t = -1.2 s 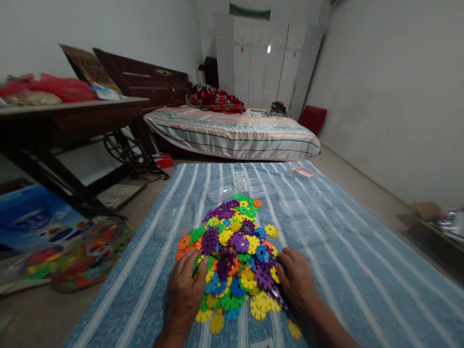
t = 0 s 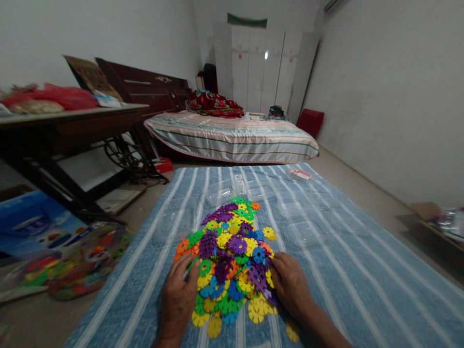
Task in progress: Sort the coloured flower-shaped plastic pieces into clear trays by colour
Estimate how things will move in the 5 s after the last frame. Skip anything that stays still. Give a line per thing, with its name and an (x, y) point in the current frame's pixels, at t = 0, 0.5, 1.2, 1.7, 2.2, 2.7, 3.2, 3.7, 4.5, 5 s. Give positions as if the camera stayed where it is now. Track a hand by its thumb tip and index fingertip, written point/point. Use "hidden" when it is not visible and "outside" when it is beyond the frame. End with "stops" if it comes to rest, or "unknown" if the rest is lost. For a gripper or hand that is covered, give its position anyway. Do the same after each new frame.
orange flower pieces: (183, 250) (183, 250) (183, 250) (187, 252) (195, 246) (195, 249) (195, 252) (193, 254) stops
left hand: (197, 264)/(195, 259) (193, 264)/(192, 259) (196, 265)/(192, 257) (190, 258)/(185, 252) (201, 245)/(196, 241) (202, 250)/(199, 246) (201, 252)/(200, 248) stops
right hand: (274, 267)/(267, 266) (275, 269)/(268, 268) (275, 270)/(268, 268) (276, 267)/(268, 266) (275, 264)/(267, 264) (276, 267)/(270, 265) (277, 269)/(270, 266) (277, 268)/(270, 265) (271, 266)/(264, 258) (265, 258)/(262, 262)

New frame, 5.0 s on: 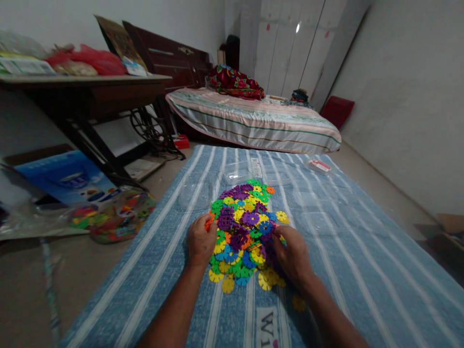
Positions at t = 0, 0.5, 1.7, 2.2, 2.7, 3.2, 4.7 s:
purple square piece: (268, 242) (269, 243) (329, 219) (329, 219) hidden hidden hidden
purple plastic pieces: hidden hidden (272, 250) (274, 252) (329, 217) (330, 218) hidden
purple square piece: hidden hidden hidden hidden (296, 274) (297, 267) (333, 218)
right hand: (277, 235)/(273, 238) (278, 237)/(271, 233) (272, 266)/(269, 252) (282, 254)/(276, 257) (320, 219)/(321, 213) (299, 251)/(293, 245) (325, 235)/(323, 223)

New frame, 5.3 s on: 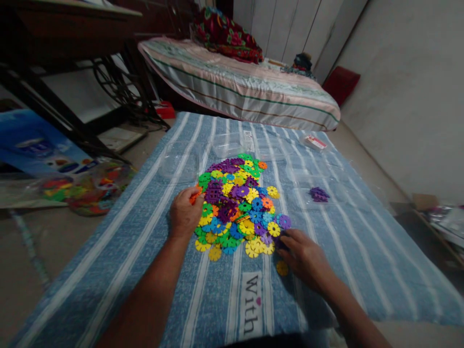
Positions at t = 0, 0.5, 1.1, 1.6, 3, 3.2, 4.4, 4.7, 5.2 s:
purple square piece: (281, 242) (294, 212) (317, 193) hidden hidden hidden hidden hidden hidden
orange flower piece: (268, 203) (268, 203) (265, 202) (270, 215) (275, 239) stops
right hand: (283, 247)/(281, 248) (299, 218)/(294, 219) (267, 210)/(264, 203) (266, 214)/(267, 218) (268, 215)/(265, 204) (269, 214)/(266, 203) unknown

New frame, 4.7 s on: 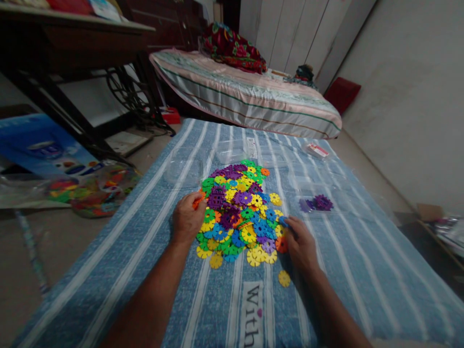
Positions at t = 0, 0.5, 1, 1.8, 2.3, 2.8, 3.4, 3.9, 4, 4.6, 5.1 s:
purple flower piece: hidden hidden (285, 229) (289, 233) (319, 201) hidden hidden hidden hidden hidden hidden
purple flower piece: hidden hidden hidden hidden hidden hidden hidden (284, 233) (291, 224) (309, 202) hidden
right hand: (288, 230)/(282, 222) (291, 232)/(289, 228) (285, 235)/(287, 228) (292, 232)/(289, 234) (322, 209)/(322, 205) (284, 236)/(286, 232) (287, 232)/(286, 230) (290, 227)/(289, 231) (298, 221)/(297, 224) (281, 243)/(279, 240) (271, 250)/(270, 242)

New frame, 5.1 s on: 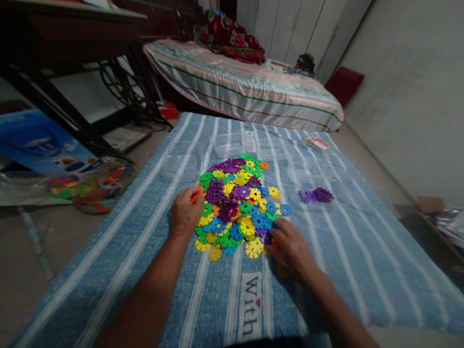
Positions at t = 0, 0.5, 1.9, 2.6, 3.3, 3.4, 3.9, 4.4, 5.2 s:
purple flower piece: (266, 237) (265, 231) (307, 196) hidden hidden hidden hidden hidden hidden
purple square piece: hidden hidden hidden (230, 212) (230, 212) (231, 207) (239, 208) (314, 195) hidden
right hand: (269, 243)/(268, 235) (272, 240)/(268, 239) (274, 231)/(269, 233) (268, 223)/(271, 209) (235, 217)/(237, 205) (230, 211)/(232, 202) (247, 206)/(244, 206) (276, 196)/(277, 192) (228, 223)/(223, 224)

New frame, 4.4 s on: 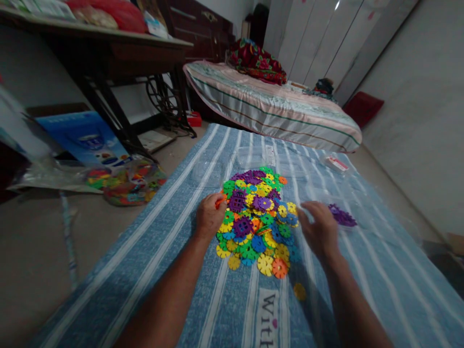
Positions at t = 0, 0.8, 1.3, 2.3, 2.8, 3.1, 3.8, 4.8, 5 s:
purple square piece: (243, 226) (248, 221) (335, 211) (339, 213) hidden hidden hidden hidden hidden
purple square piece: hidden hidden (262, 202) (267, 198) (267, 200) (268, 199) (332, 190) (328, 205) hidden
left hand: (223, 201)/(226, 200) (223, 201)/(226, 200) (223, 201)/(224, 199) (225, 183)/(225, 191) (225, 185)/(226, 190) stops
right hand: (300, 210)/(301, 207) (254, 230)/(248, 231) (328, 209)/(328, 207) (263, 205)/(259, 205) (272, 201)/(267, 203) (275, 198)/(270, 202) (334, 189)/(334, 190) (277, 201)/(276, 211) (278, 200)/(275, 209)

